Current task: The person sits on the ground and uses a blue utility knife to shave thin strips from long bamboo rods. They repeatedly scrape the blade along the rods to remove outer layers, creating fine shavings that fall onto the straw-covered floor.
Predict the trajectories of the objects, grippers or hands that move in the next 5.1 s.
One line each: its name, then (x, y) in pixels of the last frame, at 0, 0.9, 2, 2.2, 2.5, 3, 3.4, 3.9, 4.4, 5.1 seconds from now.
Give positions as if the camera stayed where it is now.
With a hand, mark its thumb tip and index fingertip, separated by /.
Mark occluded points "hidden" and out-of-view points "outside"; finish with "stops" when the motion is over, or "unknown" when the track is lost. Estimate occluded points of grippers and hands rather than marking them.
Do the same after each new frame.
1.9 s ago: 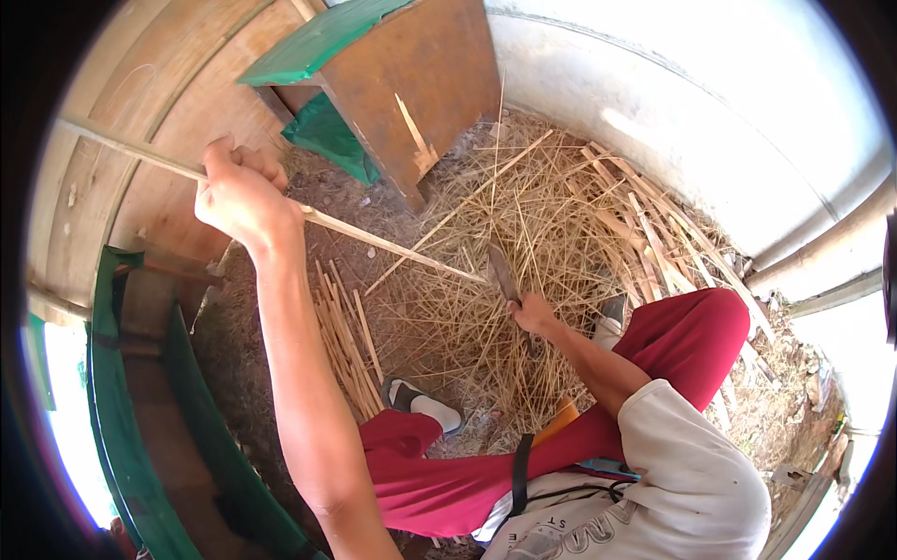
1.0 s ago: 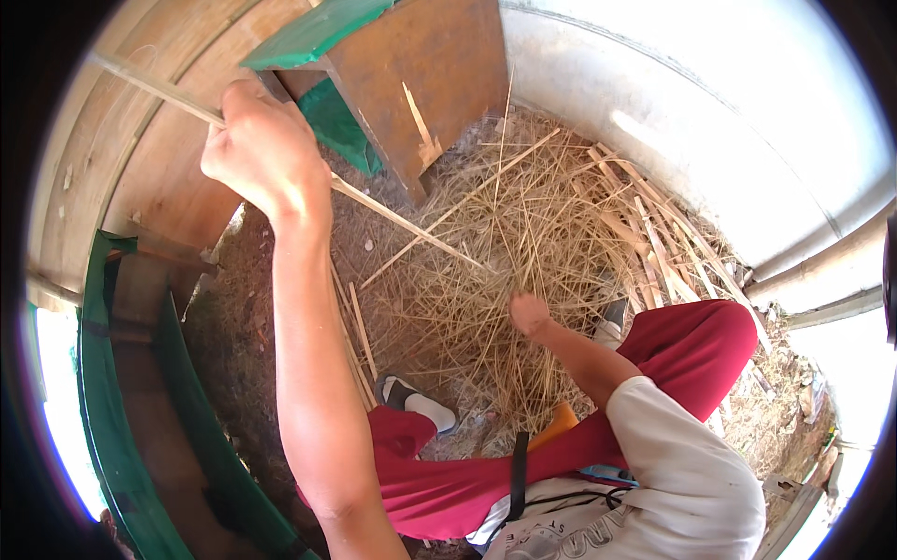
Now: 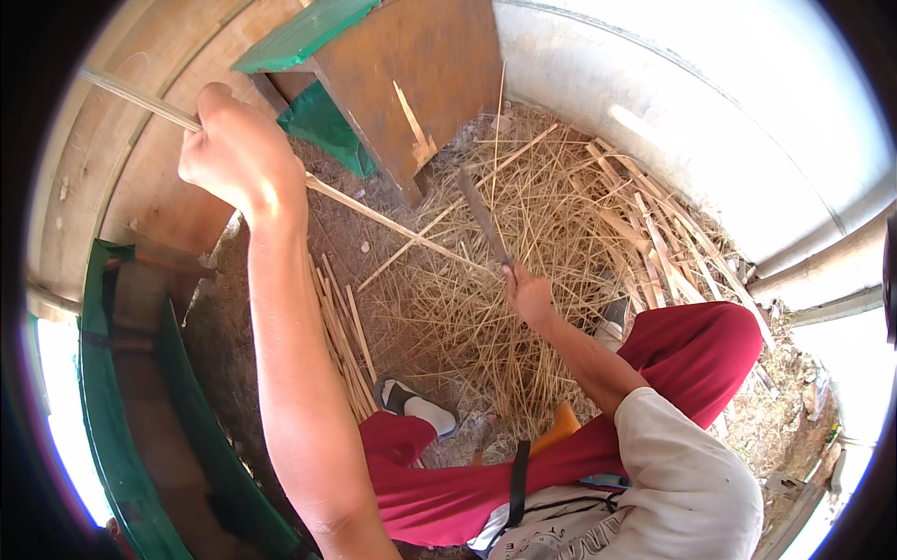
long flat bamboo strip: (317, 185) (347, 170) (338, 169) (341, 173) (241, 216) (188, 378) (233, 399) (328, 349) (359, 337) (430, 247)
dark steel machete: (488, 228) (491, 253) (492, 230) (508, 282) (501, 281) (497, 258) (716, 164) (714, 370) hidden hidden
left hand: (222, 97)/(236, 130) (253, 64)/(281, 88) (257, 67)/(278, 87) (262, 66)/(280, 93) (140, 119)/(146, 163) unknown
right hand: (505, 272)/(513, 276) (512, 284)/(520, 282) (504, 272)/(512, 277) (524, 315)/(527, 307) (520, 315)/(522, 303) (504, 270)/(514, 285) (732, 200)/(718, 211) (712, 390)/(707, 405) (658, 429)/(665, 440) (664, 423)/(660, 428)

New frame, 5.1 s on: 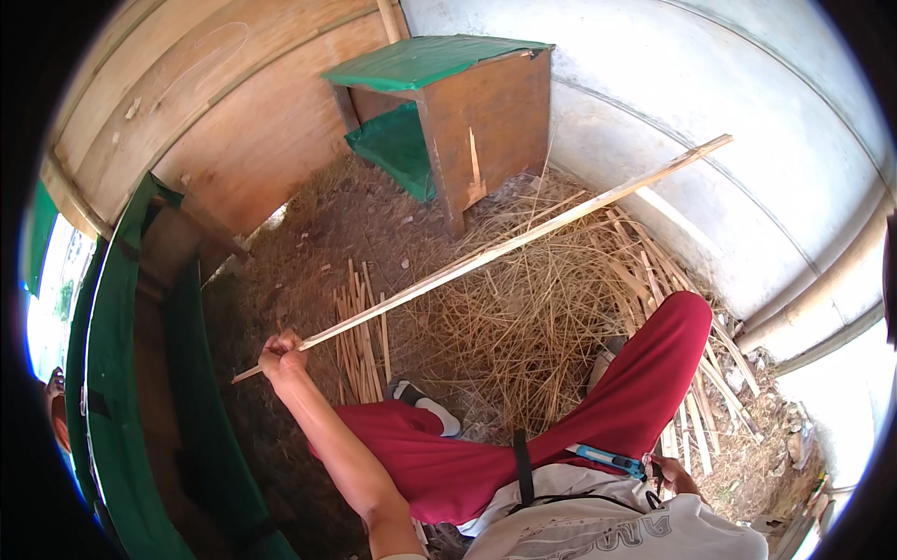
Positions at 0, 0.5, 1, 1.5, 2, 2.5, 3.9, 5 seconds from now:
long flat bamboo strip: (476, 259) (324, 257) (484, 184) (496, 178) (496, 182) (508, 180) (502, 177) (322, 186)
dark steel machete: hidden (745, 363) (578, 190) (515, 260) (498, 224) (507, 271) (495, 237) (547, 264)
left hand: (270, 335)/(273, 353) (241, 198)/(247, 244) (448, 94)/(455, 122) (462, 90)/(473, 108) (458, 87)/(469, 108) (476, 85)/(487, 101) (483, 95)/(472, 123) (231, 112)/(231, 164)
right hand: (652, 455)/(648, 461) (747, 381)/(739, 403) (590, 237)/(597, 251) (529, 296)/(536, 307) (519, 272)/(527, 282) (522, 299)/(530, 303) (512, 285)/(520, 295) (559, 290)/(567, 303)

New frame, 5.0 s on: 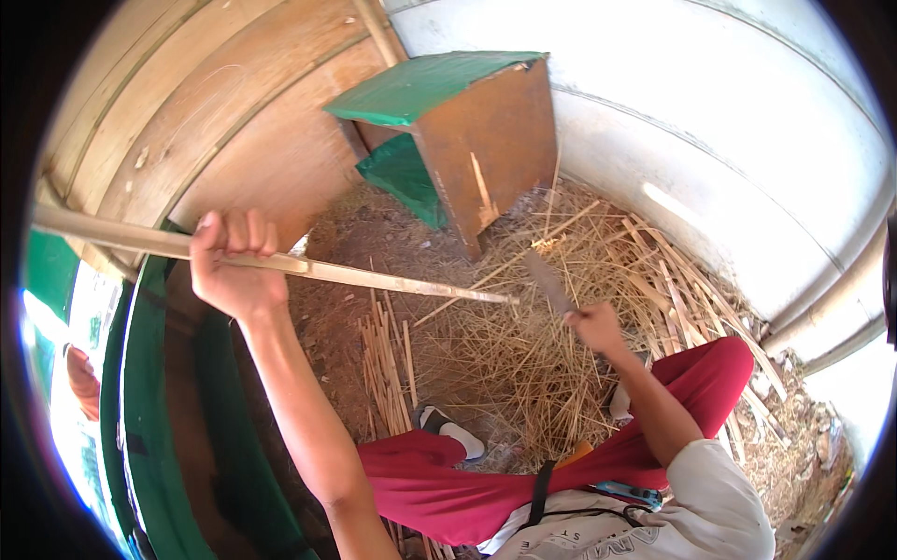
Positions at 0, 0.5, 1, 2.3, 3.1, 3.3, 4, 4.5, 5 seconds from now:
long flat bamboo strip: (306, 267) (334, 336) (402, 355) (341, 331) (467, 170) (470, 180) (469, 187) (475, 204) (491, 208)
dark steel machete: (555, 291) (791, 294) (688, 443) hidden hidden hidden hidden hidden hidden
blue utility knife: (626, 493) (626, 493) (626, 493) (564, 292) (586, 238) (591, 236) (595, 236) (588, 245) (594, 238)
left hand: (208, 213)/(220, 257) (206, 347)/(231, 369) (274, 358)/(297, 379) (238, 288)/(260, 316) (344, 123)/(261, 137) (340, 150)/(289, 160) (296, 211)/(311, 205) (303, 191)/(313, 199) (307, 240)/(320, 242)
right hand: (569, 317)/(578, 328) (774, 323)/(773, 343) (666, 474)/(678, 476) (550, 265)/(550, 282) (569, 216)/(572, 205) (579, 213)/(581, 198) (588, 216)/(587, 200) (589, 225)/(581, 209) (596, 233)/(587, 216)

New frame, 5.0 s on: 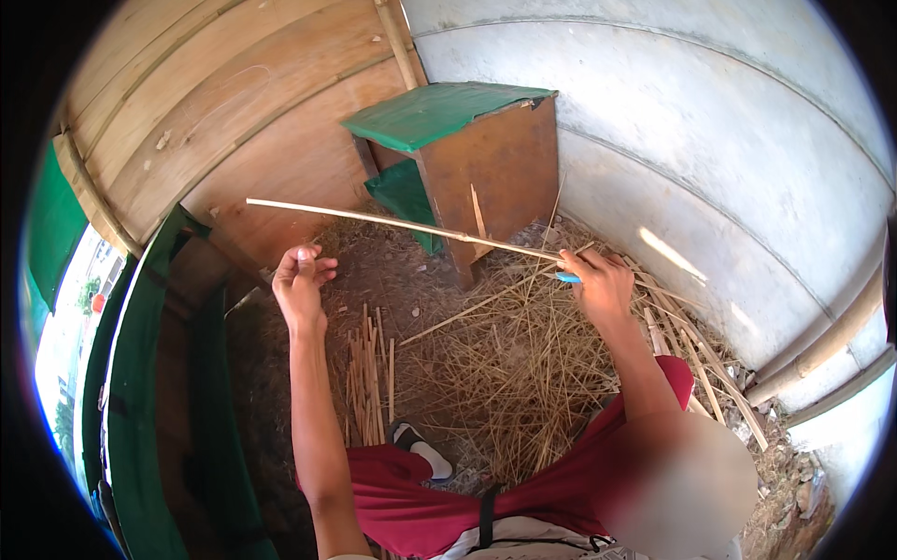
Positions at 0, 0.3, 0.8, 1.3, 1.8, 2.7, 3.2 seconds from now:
long flat bamboo strip: (476, 239) (548, 179) (673, 217) (572, 249) (569, 249) (556, 252) (553, 261)
blue utility knife: (570, 277) (611, 258) (658, 255) (578, 283) (561, 292) stops
left hand: (304, 248)/(315, 251) (309, 310)/(306, 311) (376, 329)/(362, 335) (498, 305)/(484, 275) (477, 302)/(478, 295) (444, 298)/(446, 301) (427, 290)/(425, 291)
right hand: (576, 273)/(567, 255) (597, 237)/(602, 230) (660, 213)/(647, 218) (573, 244)/(563, 249) (553, 256)/(543, 255) (546, 257)/(541, 265) (536, 263)/(542, 271)

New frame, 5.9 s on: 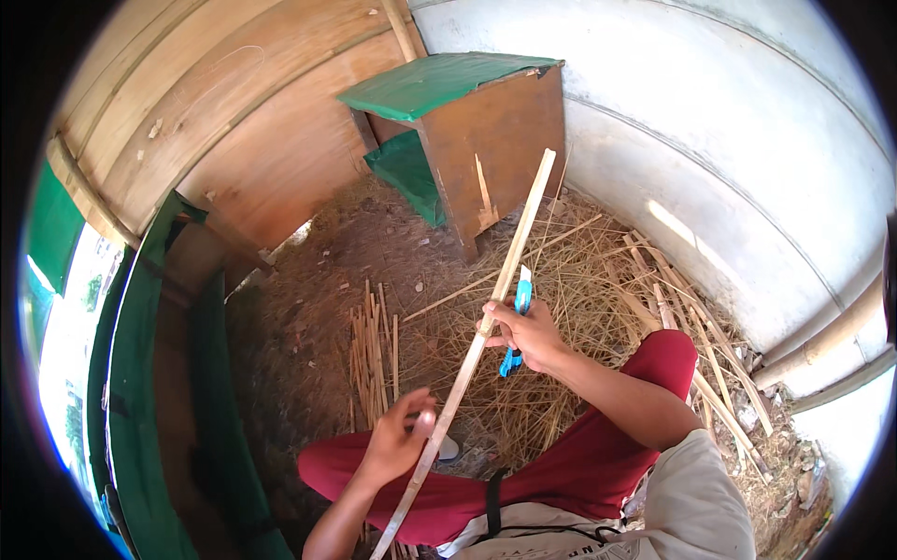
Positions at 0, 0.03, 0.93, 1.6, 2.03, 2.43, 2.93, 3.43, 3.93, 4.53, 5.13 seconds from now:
long flat bamboo strip: (476, 347) (475, 341) (461, 354) (474, 359) (468, 365) (477, 382) (459, 405) (456, 367) (463, 359) (473, 349) (473, 377)
blue utility knife: (517, 322) (516, 316) (502, 313) (518, 331) (515, 330) (548, 300) (594, 291) (562, 281) (511, 331) (518, 334) (532, 312)
left hand: (432, 413)/(427, 394) (439, 401)/(437, 386) (458, 355)/(464, 368) (469, 358)/(476, 379) (463, 367)/(469, 389) (458, 402)/(463, 425) (426, 456)/(426, 478) (451, 400)/(457, 412) (461, 379)/(468, 395) (477, 371)/(467, 380) (482, 400)/(465, 408)
right hand: (489, 304)/(484, 312) (489, 303)/(484, 310) (502, 316)/(509, 314) (511, 336)/(520, 339) (512, 331)/(518, 334) (539, 309)/(542, 308) (580, 290)/(584, 291) (549, 291)/(565, 298) (510, 334)/(523, 338) (502, 333)/(521, 341) (522, 314)/(528, 319)

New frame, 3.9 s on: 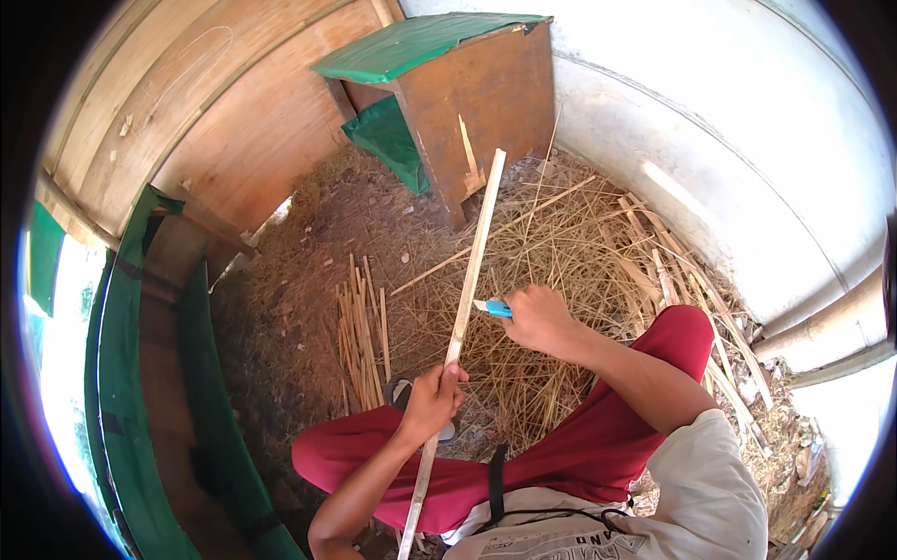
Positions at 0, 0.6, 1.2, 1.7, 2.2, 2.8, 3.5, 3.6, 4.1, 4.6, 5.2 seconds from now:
long flat bamboo strip: (455, 344) (466, 332) (468, 362) (461, 396) (448, 370) (451, 352) (452, 359) (458, 369) (440, 386) (448, 355) (458, 366)
blue utility knife: (506, 311) (515, 314) (528, 288) (568, 260) (573, 253) (500, 329) (507, 316) (520, 299) (566, 261) (500, 331) (516, 303)
left hand: (455, 367)/(462, 382) (471, 357)/(461, 366) (479, 388)/(461, 396) (441, 456)/(433, 464) (433, 413)/(445, 422) (440, 373)/(455, 392) (445, 373)/(452, 398) (445, 386)/(452, 410) (419, 434)/(426, 456) (438, 374)/(445, 393) (451, 378)/(455, 394)
right hand: (506, 313)/(520, 318) (496, 314)/(518, 321) (517, 291)/(524, 296) (556, 262)/(561, 265) (555, 261)/(561, 259) (494, 340)/(502, 337) (499, 320)/(505, 321) (508, 306)/(513, 309) (556, 260)/(559, 260) (496, 340)/(502, 337) (505, 305)/(509, 309)

